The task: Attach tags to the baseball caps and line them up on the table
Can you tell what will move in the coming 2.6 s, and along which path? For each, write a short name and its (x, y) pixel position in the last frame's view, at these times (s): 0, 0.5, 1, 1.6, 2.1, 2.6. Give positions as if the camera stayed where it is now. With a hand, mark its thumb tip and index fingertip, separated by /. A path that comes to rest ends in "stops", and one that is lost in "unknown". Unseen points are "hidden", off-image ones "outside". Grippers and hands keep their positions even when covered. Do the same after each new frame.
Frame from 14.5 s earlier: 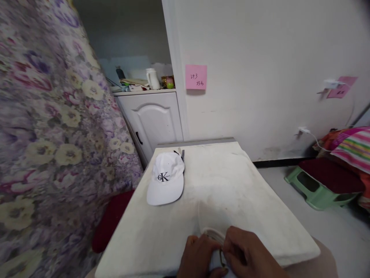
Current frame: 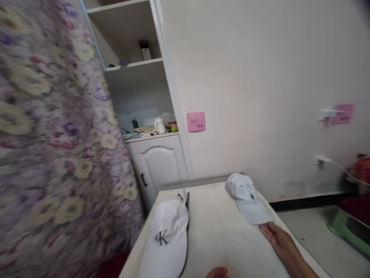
white CK baseball cap: (166, 236) (166, 236) (166, 236) (166, 236) (166, 236) (167, 227)
right hand: (266, 222)/(266, 221) (255, 242)/(255, 242) (255, 244)/(255, 244) stops

